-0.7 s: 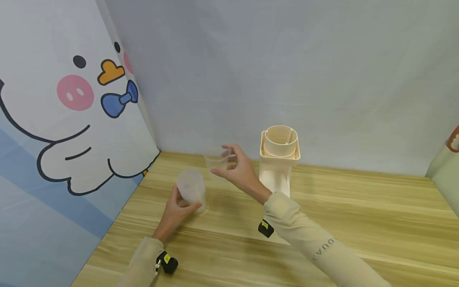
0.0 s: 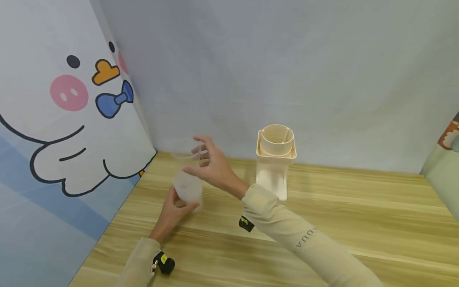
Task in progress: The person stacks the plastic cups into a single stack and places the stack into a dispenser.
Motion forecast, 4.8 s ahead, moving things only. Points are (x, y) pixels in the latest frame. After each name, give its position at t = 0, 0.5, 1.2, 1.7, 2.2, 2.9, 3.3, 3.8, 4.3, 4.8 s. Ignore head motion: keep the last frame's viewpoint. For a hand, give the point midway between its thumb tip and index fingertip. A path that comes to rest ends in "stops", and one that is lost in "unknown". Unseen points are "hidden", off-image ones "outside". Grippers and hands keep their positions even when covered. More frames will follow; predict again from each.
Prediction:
single clear plastic cup: (189, 159) (180, 168) (184, 181) (185, 183) hidden hidden hidden hidden hidden hidden
stack of translucent plastic cups: (189, 190) (189, 193) (188, 193) (188, 191) (188, 190) (193, 191) (200, 186) (209, 178) (222, 165) (235, 153)
left hand: (190, 188) (190, 189) (189, 188) (189, 188) (188, 189) (190, 189) (196, 186) (205, 176) (216, 165) (229, 154)
right hand: (188, 152) (180, 160) (186, 170) (185, 173) (188, 178) (196, 179) (204, 175) (216, 166) (229, 157) (243, 146)

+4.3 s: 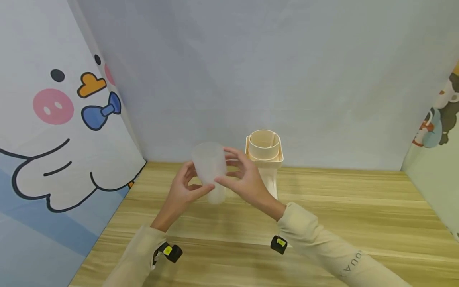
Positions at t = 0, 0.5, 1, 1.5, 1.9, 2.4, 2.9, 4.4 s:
stack of translucent plastic cups: (212, 171) (224, 158) (242, 139) (255, 119) (263, 111) (265, 114) (265, 120) (264, 136)
left hand: (206, 171) (219, 159) (235, 140) (246, 123) (253, 114) (257, 117) (257, 124) (257, 126)
right hand: (218, 162) (231, 151) (249, 132) (261, 115) (269, 106) (271, 107) (269, 114) (266, 126)

